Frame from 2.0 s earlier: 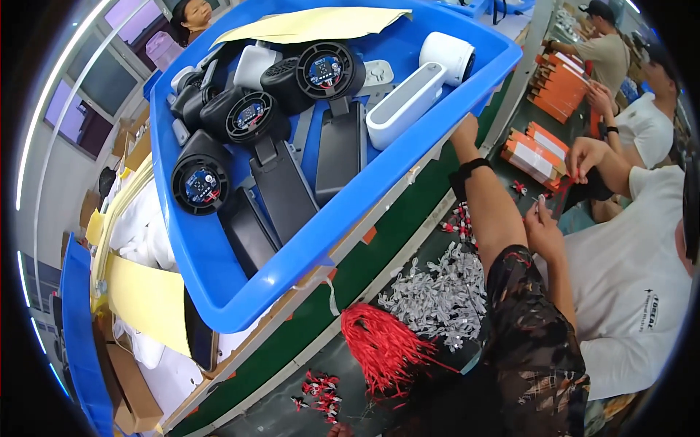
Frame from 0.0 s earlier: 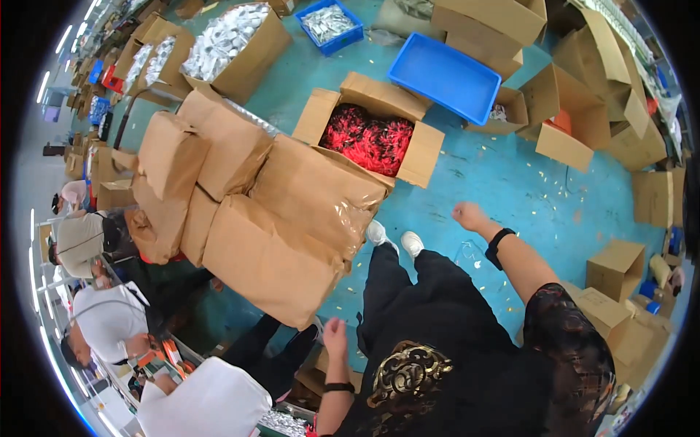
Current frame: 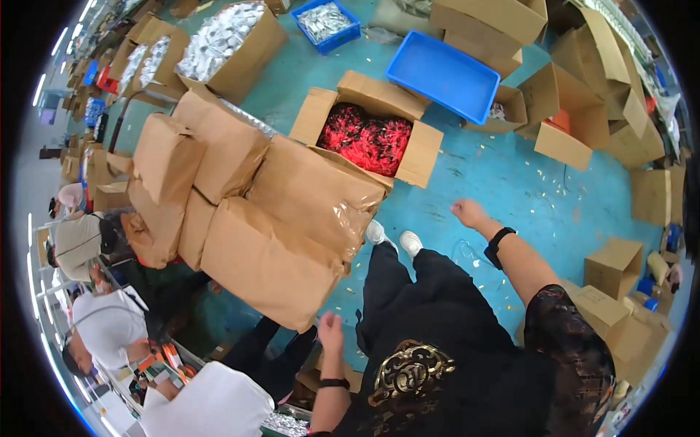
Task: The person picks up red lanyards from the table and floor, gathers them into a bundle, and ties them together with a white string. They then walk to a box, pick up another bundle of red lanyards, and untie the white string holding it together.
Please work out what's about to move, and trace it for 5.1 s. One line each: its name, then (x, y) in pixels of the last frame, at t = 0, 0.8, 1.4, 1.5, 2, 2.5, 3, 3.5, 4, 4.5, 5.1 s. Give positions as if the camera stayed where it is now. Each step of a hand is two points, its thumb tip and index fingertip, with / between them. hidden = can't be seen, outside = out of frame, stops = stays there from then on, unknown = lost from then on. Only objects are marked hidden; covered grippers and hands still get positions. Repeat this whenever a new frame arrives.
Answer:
large bundle of red lanyards: (375, 147) (375, 147) (375, 147) (375, 147) (380, 151) (369, 99) (327, 78) (243, 283) (261, 311) (264, 306) (273, 301)
left hand: (338, 317)/(331, 313) (305, 267)/(275, 290) (301, 272)/(275, 288) (302, 274)/(276, 290) (302, 270)/(275, 284) (308, 262)/(281, 281) (300, 253)/(291, 254) (301, 321)/(292, 315) (299, 312)/(253, 317) (291, 303)/(277, 302) (292, 306)/(279, 298)
right hand: (451, 207)/(454, 210) (402, 185)/(398, 184) (385, 150)/(379, 146) (383, 157)/(380, 155) (390, 162)/(385, 162) (395, 101)/(391, 90) (358, 60)/(345, 46) (250, 245)/(219, 231) (278, 298)/(265, 298) (282, 295)/(263, 295) (303, 292)/(278, 279)

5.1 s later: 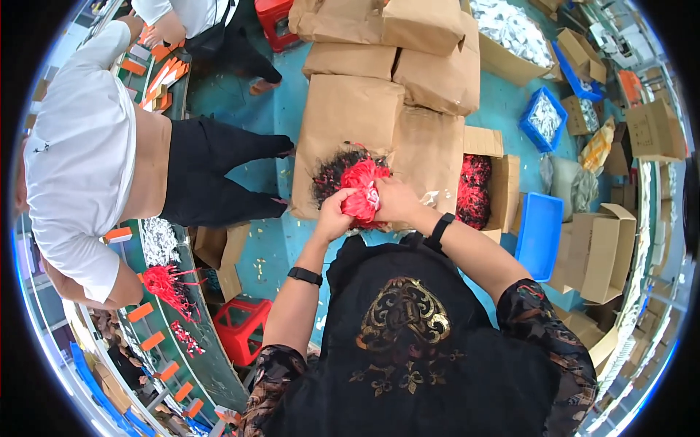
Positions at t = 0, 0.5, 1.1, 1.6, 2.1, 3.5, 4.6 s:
large bundle of red lanyards: (355, 188) (364, 177) (380, 128) (382, 178) (372, 192) (377, 201) (379, 207)
white string: hidden (389, 137) (425, 93) (365, 149) (381, 183) (390, 193) (401, 189)
left hand: (356, 208)/(358, 191) (317, 181)/(296, 170) (341, 180)/(381, 186) (331, 165)/(395, 155) (367, 207)/(375, 176) (376, 195)/(395, 189) (393, 202)/(405, 195)
right hand: (374, 213)/(375, 182) (385, 167)/(377, 153) (407, 130)/(399, 107) (432, 232)/(429, 212) (438, 202)/(443, 190) (406, 194)/(411, 190) (419, 180)/(416, 176)

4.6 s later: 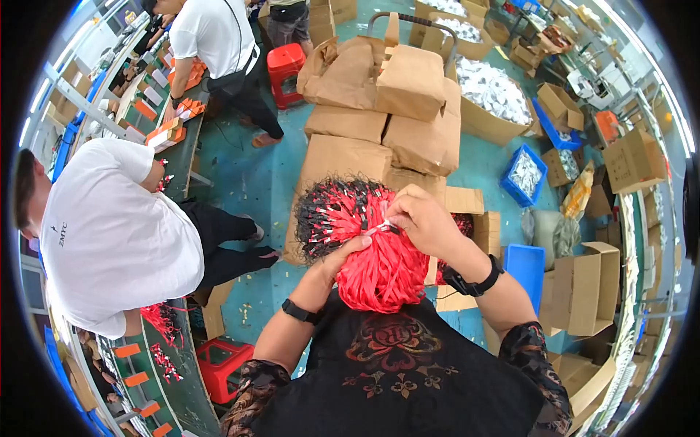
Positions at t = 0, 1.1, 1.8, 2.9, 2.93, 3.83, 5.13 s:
large bundle of red lanyards: (361, 240) (378, 240) (379, 239) (327, 223) (330, 224) (345, 235) (414, 212)
white string: (380, 227) (404, 221) (411, 188) (486, 268) (488, 265) hidden hidden
left hand: (372, 235)/(384, 235) (389, 244)/(399, 236) (358, 222)/(388, 217) (308, 221)/(330, 218) (310, 221)/(333, 218) (339, 217)/(367, 221) (412, 216)/(419, 224)
right hand: (395, 220)/(392, 216) (419, 169)/(423, 182) (417, 160)/(419, 169) (494, 267)/(495, 266) (493, 262)/(496, 260) (370, 255)/(363, 218) (416, 238)/(427, 219)

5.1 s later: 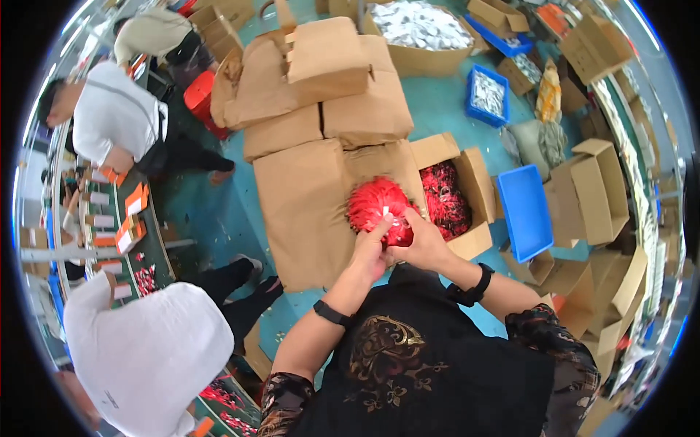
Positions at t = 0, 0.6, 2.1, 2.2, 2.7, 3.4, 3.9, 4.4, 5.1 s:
large bundle of red lanyards: (381, 211) (393, 218) (397, 248) (394, 249) (392, 237) (395, 235) (374, 208) (334, 169) (289, 171)
left hand: (381, 215)/(393, 216) (381, 218)/(376, 199) (389, 276)/(382, 220) (387, 273)/(383, 220) (385, 245)/(378, 206) (393, 243)/(386, 200) (353, 204)/(354, 180) (303, 161)/(306, 126) (245, 152)/(261, 129)
right hand: (392, 243)/(398, 215) (412, 197)/(406, 200) (456, 220)/(462, 217) (462, 214)/(468, 214) (447, 190)/(446, 194) (412, 207)/(410, 212) (449, 195)/(453, 187) (452, 266)/(456, 262) (427, 252)/(429, 245)

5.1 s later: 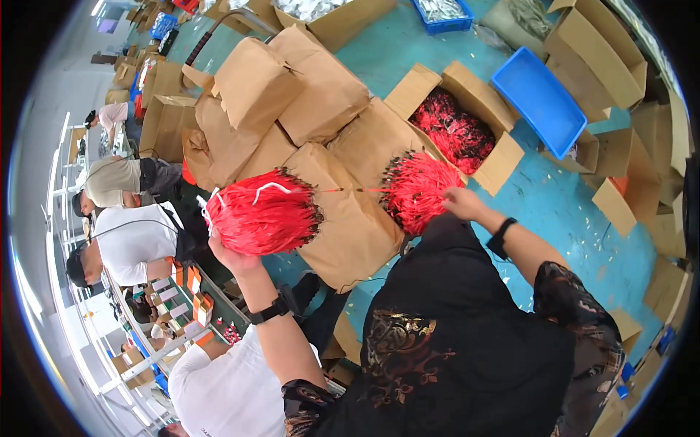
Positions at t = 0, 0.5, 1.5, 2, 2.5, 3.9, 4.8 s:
large bundle of red lanyards: (262, 214) (276, 221) (309, 218) stops
small bundle of red lanyards: (410, 202) (410, 202) (410, 202) (410, 202) (410, 202) (398, 205) (375, 219)
left hand: (212, 231)/(217, 202) (221, 248)/(226, 220) (361, 228)/(360, 225) (349, 224)/(354, 222) (319, 258)/(315, 260) (368, 244)/(384, 243) (365, 252)/(365, 238)
right hand: (444, 205)/(445, 195) (371, 216)/(367, 207) (375, 215)/(377, 218) (365, 233)/(367, 232) (446, 230)/(448, 227) (390, 242)/(388, 233) (440, 246)/(436, 242)

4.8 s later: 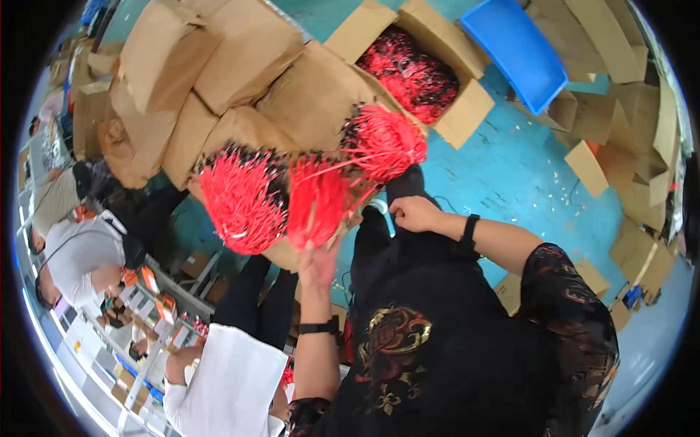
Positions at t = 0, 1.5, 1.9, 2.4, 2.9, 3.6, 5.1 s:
small bundle of red lanyards: (317, 200) (369, 262) (367, 256) (364, 239) (427, 264) (349, 357) (432, 395)
small bundle of red lanyards: (385, 142) (480, 173) (565, 271) (603, 277) (551, 263) (507, 335) (354, 361)
left hand: (310, 243)/(308, 221) (348, 239)/(349, 225) (325, 251)/(327, 226) (299, 283)/(251, 246) (384, 266)/(372, 247) (347, 357)/(316, 349) (436, 390)/(424, 394)
right hand: (399, 219)/(394, 212) (486, 162)/(481, 156) (581, 253)/(574, 252) (612, 260)/(607, 255) (568, 248)/(559, 239) (521, 358)/(504, 340) (324, 386)/(331, 384)

